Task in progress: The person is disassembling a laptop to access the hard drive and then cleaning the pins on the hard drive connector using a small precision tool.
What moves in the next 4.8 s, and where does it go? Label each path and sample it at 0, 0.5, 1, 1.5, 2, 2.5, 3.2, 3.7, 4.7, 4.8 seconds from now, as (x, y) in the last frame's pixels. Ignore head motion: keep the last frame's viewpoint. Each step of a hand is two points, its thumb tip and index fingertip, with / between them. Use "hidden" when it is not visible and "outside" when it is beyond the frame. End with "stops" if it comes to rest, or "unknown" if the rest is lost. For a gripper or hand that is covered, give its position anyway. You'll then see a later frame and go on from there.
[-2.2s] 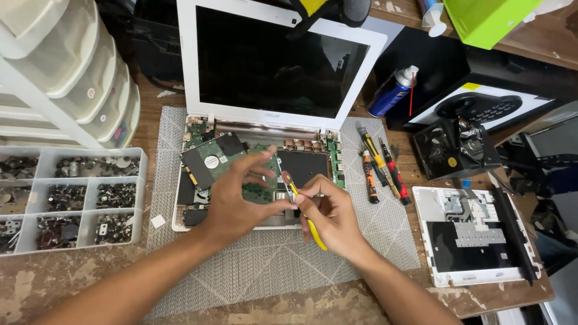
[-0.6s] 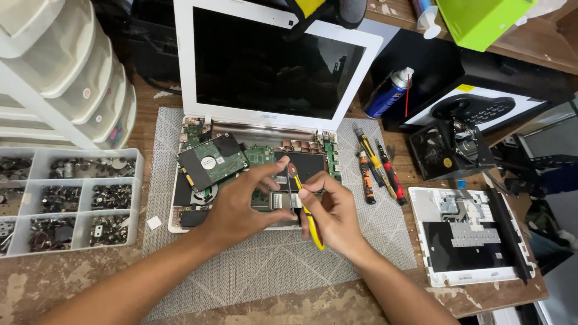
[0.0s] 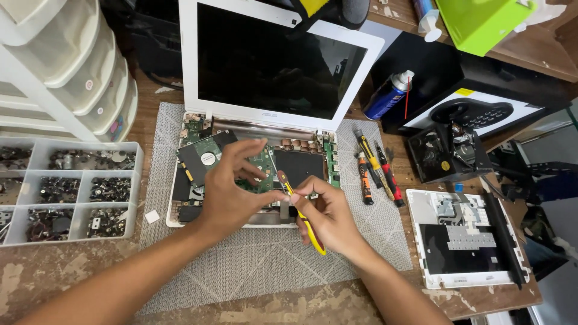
yellow toothbrush: (301, 213) (303, 214) (310, 208) (301, 207) (302, 204) (311, 192) (311, 187) (312, 187) (308, 192) (308, 192)
thin metal bracket strip: (275, 168) (271, 165) (272, 165) (285, 187) (289, 190) (282, 183) (273, 176) (274, 175) (276, 185) (276, 185)
left hand: (288, 196)/(258, 144) (284, 193)/(250, 139) (284, 194)/(249, 140) (290, 218)/(273, 159) (289, 221)/(279, 164) (272, 213)/(280, 150) (256, 194)/(283, 151) (256, 190)/(282, 153) (264, 202)/(284, 157) (264, 203)/(284, 155)
right hand: (294, 197)/(291, 202) (298, 199)/(294, 206) (308, 196)/(303, 203) (300, 195)/(295, 202) (303, 190)/(296, 193) (317, 182)/(306, 179) (313, 182)/(306, 182) (315, 180)/(307, 179) (309, 185)/(302, 187) (307, 187)/(300, 188)

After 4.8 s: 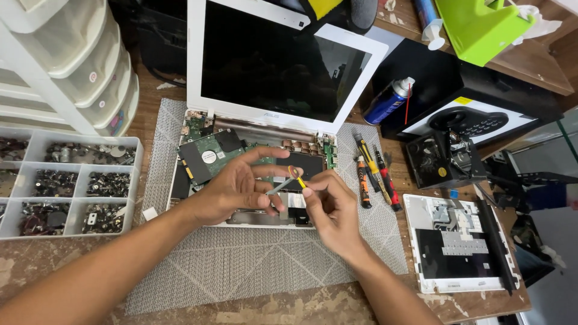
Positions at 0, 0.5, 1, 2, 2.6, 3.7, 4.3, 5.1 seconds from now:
yellow toothbrush: (310, 194) (295, 213) (293, 219) (292, 218) (298, 208) (299, 210) (306, 201) (316, 186)
thin metal bracket strip: (281, 186) (286, 180) (279, 174) (277, 178) (280, 172) (283, 177) (288, 189) (291, 192)
left hand: (269, 203)/(288, 156) (279, 209)/(282, 150) (281, 205)/(274, 143) (280, 212)/(278, 147) (284, 202)/(274, 140) (285, 209)/(273, 141) (284, 222)/(279, 148) (287, 225)/(283, 150)
right hand: (309, 189)/(303, 190) (300, 205)/(290, 207) (295, 212)/(285, 213) (293, 213)/(287, 214) (298, 203)/(291, 203) (299, 197)/(293, 200) (306, 191)/(301, 193) (317, 181)/(313, 185)

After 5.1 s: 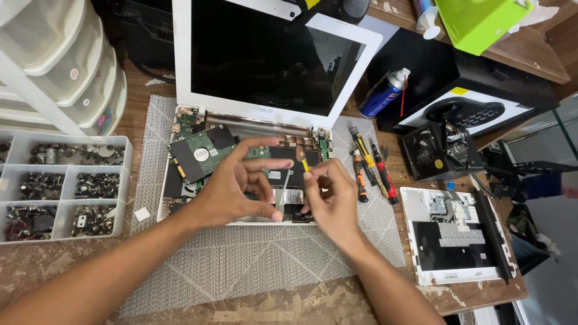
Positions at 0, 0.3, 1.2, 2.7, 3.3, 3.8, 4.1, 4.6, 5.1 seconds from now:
yellow toothbrush: (311, 181) (311, 185) (307, 187) (313, 188) (303, 202) (296, 205) (293, 209) (297, 215) (303, 215)
thin metal bracket strip: (284, 188) (283, 185) (280, 183) (278, 180) (279, 177) (282, 187) (277, 180) (268, 168) (265, 165)
left hand: (281, 222)/(276, 145) (280, 218)/(274, 142) (271, 213)/(274, 139) (272, 207)/(277, 138) (282, 209)/(274, 146) (283, 215)/(285, 158) (284, 212)/(275, 150) (280, 198)/(259, 138) (281, 191)/(249, 131)
right hand: (311, 176)/(307, 180) (314, 178)/(307, 182) (305, 183)/(303, 187) (314, 176)/(302, 177) (299, 189)/(294, 189) (294, 188)/(290, 191) (290, 191)/(285, 196) (287, 197)/(287, 204) (294, 196)/(293, 204)

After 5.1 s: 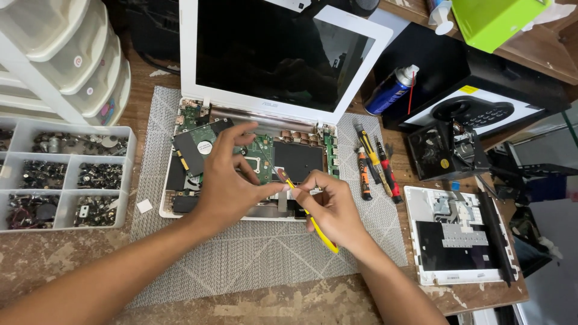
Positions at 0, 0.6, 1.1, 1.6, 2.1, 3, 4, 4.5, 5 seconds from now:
yellow toothbrush: (306, 211) (298, 208) (299, 205) (303, 202) (305, 198) (307, 196) (302, 206) (305, 205) (294, 205)
thin metal bracket strip: (269, 160) (280, 174) (287, 187) (294, 194) (291, 179) (292, 180) (273, 162) (266, 156) (267, 159)
left hand: (285, 186)/(254, 125) (290, 207)/(271, 141) (290, 217)/(285, 158) (291, 218)/(297, 170) (294, 212)/(285, 149) (290, 209)/(280, 155) (288, 187)/(258, 134) (285, 183)/(249, 130) (280, 183)/(247, 126)
right hand: (297, 192)/(296, 200) (291, 191)/(290, 199) (296, 188)/(293, 195) (298, 181)/(296, 186) (305, 179)/(300, 185) (308, 175)/(300, 184) (296, 187)/(292, 197) (298, 188)/(297, 199) (292, 194)/(287, 201)

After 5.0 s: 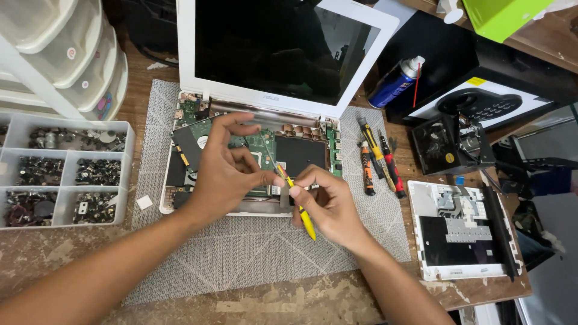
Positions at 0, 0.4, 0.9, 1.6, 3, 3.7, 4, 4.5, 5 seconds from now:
yellow toothbrush: (297, 201) (300, 195) (293, 201) (297, 204) (319, 200) (314, 197) (309, 196) (304, 202) (306, 206)
thin metal bracket strip: (269, 154) (271, 150) (274, 157) (282, 167) (298, 177) (294, 177) (293, 178) (285, 166) (276, 157)
left hand: (282, 179)/(248, 120) (280, 174)/(250, 115) (282, 182)/(257, 116) (288, 200)/(271, 132) (286, 196)/(305, 162) (294, 205)/(298, 152) (295, 213)/(290, 149) (292, 197)/(271, 134) (290, 187)/(259, 127)
right hand: (294, 190)/(290, 197) (302, 185)/(295, 185) (294, 192)/(287, 193) (295, 184)/(289, 190) (315, 171)/(308, 182) (309, 175)/(305, 186) (305, 179)/(300, 186) (298, 184)/(295, 191) (297, 191)/(295, 198)

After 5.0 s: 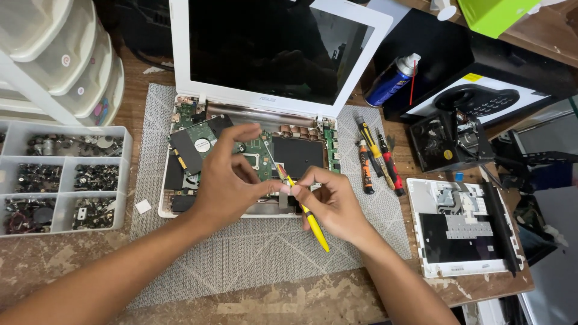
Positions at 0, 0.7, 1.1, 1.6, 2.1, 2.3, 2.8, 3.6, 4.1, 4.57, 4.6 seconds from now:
yellow toothbrush: (303, 207) (316, 205) (302, 208) (301, 202) (305, 199) (311, 193) (308, 200) (313, 205) (320, 208) stops
thin metal bracket strip: (272, 159) (270, 157) (278, 166) (287, 181) (291, 187) (292, 185) (284, 173) stops
left hand: (287, 188)/(254, 129) (286, 185)/(253, 127) (287, 192)/(266, 135) (290, 206)/(282, 157) (291, 211)/(289, 164) (294, 217)/(287, 158) (287, 207)/(275, 140) (289, 203)/(277, 145) (291, 207)/(279, 148) stops
right hand: (294, 192)/(293, 199) (305, 188)/(306, 196) (294, 189)/(296, 197) (296, 185)/(296, 194) (303, 180)/(301, 188) (310, 173)/(306, 181) (307, 185)/(302, 193) (306, 182)/(293, 185) (296, 199)/(285, 200) stops

